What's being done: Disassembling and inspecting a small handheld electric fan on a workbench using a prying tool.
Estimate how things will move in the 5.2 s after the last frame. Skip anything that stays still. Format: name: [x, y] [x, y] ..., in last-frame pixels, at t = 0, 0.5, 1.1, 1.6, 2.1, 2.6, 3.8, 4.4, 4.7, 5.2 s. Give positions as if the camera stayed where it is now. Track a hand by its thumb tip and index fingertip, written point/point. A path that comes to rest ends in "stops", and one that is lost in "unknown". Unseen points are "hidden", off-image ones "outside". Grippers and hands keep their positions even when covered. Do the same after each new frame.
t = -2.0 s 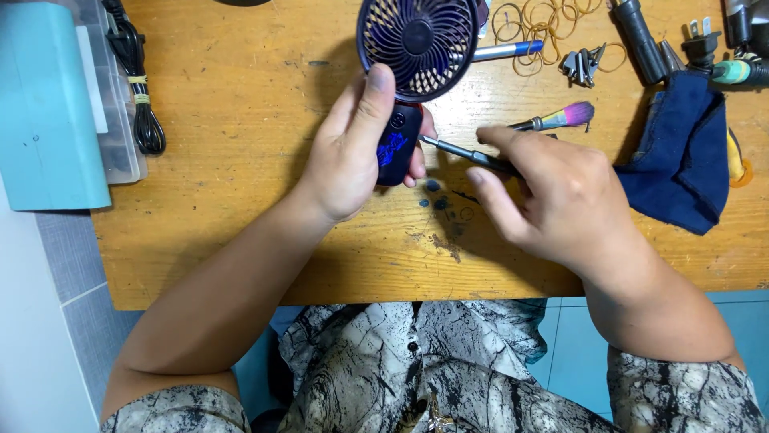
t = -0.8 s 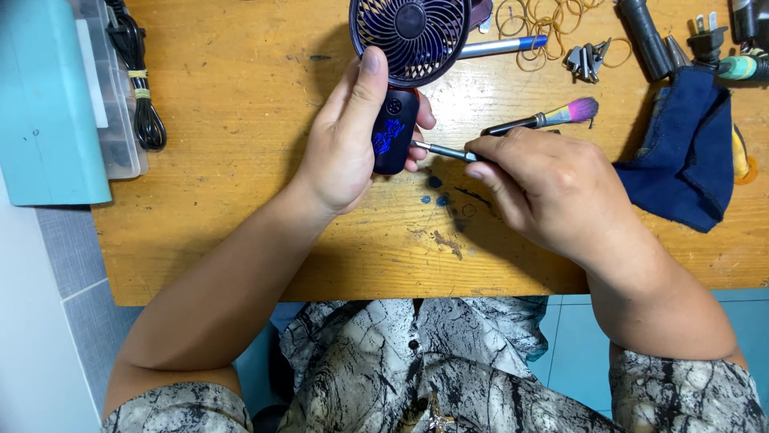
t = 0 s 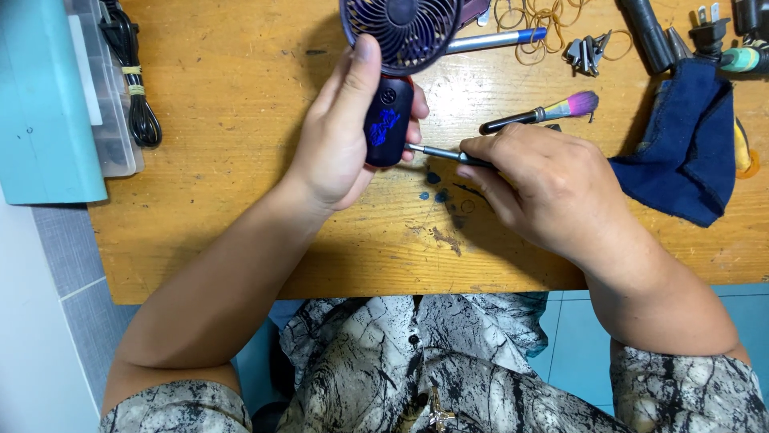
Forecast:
purple and red handheld fan: [396, 58] [385, 54] [367, 35] [368, 17] [359, 14] [357, 14] [352, 20] [352, 29] [352, 36] [371, 42]
gray precision screwdriver (prying tool): [493, 164] [487, 168] [502, 156] [515, 161] [514, 151] [512, 155] [503, 156] stops
purple front cover with button hole: [387, 121] [382, 116] [385, 92] [398, 84] [395, 76] [395, 73] [401, 68] [403, 68] [407, 71] [422, 75]
left hand: [368, 45]/[401, 64] [365, 44]/[392, 76] [352, 76]/[395, 50] [374, 83]/[409, 27] [373, 81]/[396, 18] [377, 80]/[394, 14] [388, 80]/[389, 12] [402, 82]/[393, 34] [410, 89]/[389, 37] [427, 113]/[404, 43]
right hand: [460, 169]/[468, 148] [461, 172]/[464, 154] [472, 162]/[477, 137] [484, 169]/[489, 145] [488, 156]/[493, 130] [482, 161]/[491, 134] [479, 158]/[483, 132] [477, 150]/[487, 128] [486, 153]/[491, 139] [497, 161]/[487, 144]

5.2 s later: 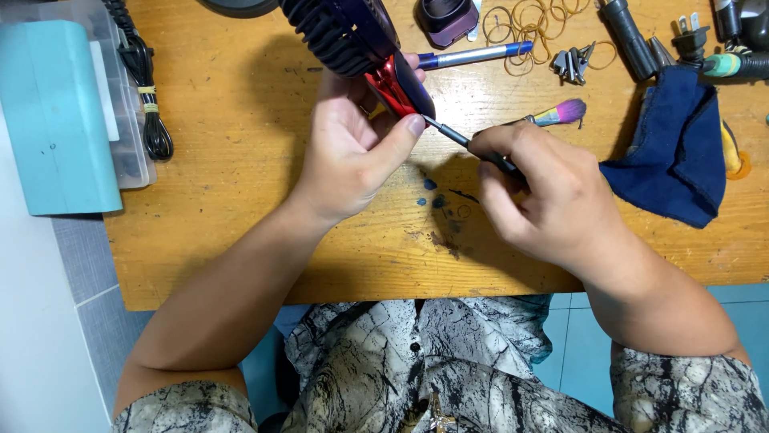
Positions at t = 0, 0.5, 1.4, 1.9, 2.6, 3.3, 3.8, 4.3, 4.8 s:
purple and red handheld fan: [367, 58] [390, 66] [417, 68] [418, 68] [420, 66] [429, 65] [439, 76] [444, 91] [437, 84]
gray precision screwdriver (prying tool): [495, 159] [487, 186] [488, 142] [518, 167] [503, 179] [507, 169] [539, 164] [583, 90] [588, 125]
purple front cover with button hole: [415, 87] [415, 109] [433, 118] [431, 118] [433, 119] [438, 119] [440, 128] [447, 149] [441, 148]
left hand: [420, 122]/[397, 59] [430, 131]/[402, 80] [450, 145]/[420, 76] [447, 142]/[421, 84] [448, 143]/[416, 99] [448, 145]/[419, 96] [449, 148]/[428, 92] [452, 172]/[457, 124] [446, 171]/[449, 119]
right hand: [488, 166]/[478, 149] [474, 196]/[450, 175] [477, 140]/[476, 142] [478, 156]/[484, 137] [468, 163]/[476, 152] [475, 157]/[487, 143] [494, 154]/[512, 138] [548, 90]/[539, 102] [544, 126]/[545, 109]

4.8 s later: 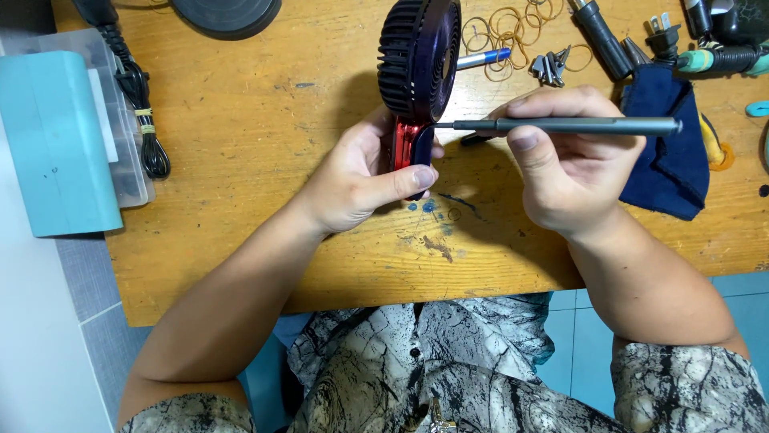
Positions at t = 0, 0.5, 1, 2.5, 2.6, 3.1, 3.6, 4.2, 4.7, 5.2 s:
purple and red handheld fan: [416, 94] [421, 98] [416, 98] [365, 74] [371, 76] [383, 83] [370, 82] [380, 85] [380, 86] [377, 79]
gray precision screwdriver (prying tool): [560, 125] [564, 120] [585, 94] [528, 168] [533, 180] [504, 204] [493, 198] [504, 186] [518, 152] [517, 146]
purple front cover with button hole: [422, 154] [425, 160] [438, 161] [436, 108] stops
left hand: [429, 176]/[430, 126] [434, 185]/[438, 153] [434, 179]/[436, 152] [380, 120]/[406, 117] [381, 124]/[398, 109] [395, 129]/[403, 116] [398, 125]/[414, 123] [399, 133]/[412, 125] [393, 132]/[403, 115] [380, 119]/[406, 104]
right hand: [518, 128]/[519, 112] [525, 118]/[519, 113] [567, 86]/[547, 90] [493, 168]/[481, 128] [492, 184]/[477, 145] [456, 207]/[459, 174] [449, 193]/[450, 171] [453, 181]/[454, 166] [474, 158]/[469, 138] [477, 149]/[471, 128]

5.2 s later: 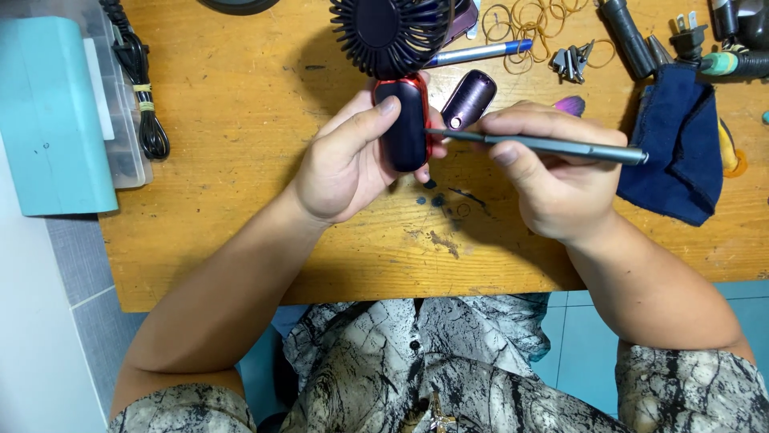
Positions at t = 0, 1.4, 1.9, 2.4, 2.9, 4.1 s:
purple and red handheld fan: [394, 65] [391, 69] [386, 41] [368, 59] [401, 66] [419, 75]
gray precision screwdriver (prying tool): [538, 143] [518, 111] [528, 85] [546, 124] [527, 183] [519, 191]
plain dark purple back cover: [402, 125] [427, 132] [462, 96] stops
left hand: [396, 107]/[422, 93] [434, 130]/[437, 111] [372, 81]/[408, 51] [416, 116]/[418, 56] [445, 149]/[435, 111] [445, 148]/[437, 101]
right hand: [496, 144]/[490, 122] [461, 149]/[488, 123] [505, 105]/[494, 109] [519, 151]/[510, 101] [499, 185]/[486, 145] [477, 181]/[477, 148]

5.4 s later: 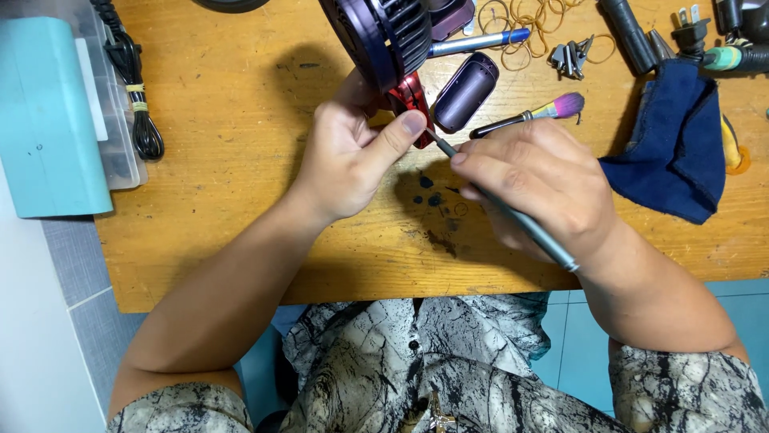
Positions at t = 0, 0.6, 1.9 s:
purple and red handheld fan: [390, 67] [391, 75] [382, 82]
gray precision screwdriver (prying tool): [502, 202] [511, 210] [540, 220]
left hand: [421, 117]/[421, 83] [426, 127]/[422, 88] [406, 129]/[430, 115]
right hand: [467, 186]/[458, 165] [468, 192]/[465, 168] [489, 204]/[477, 181]

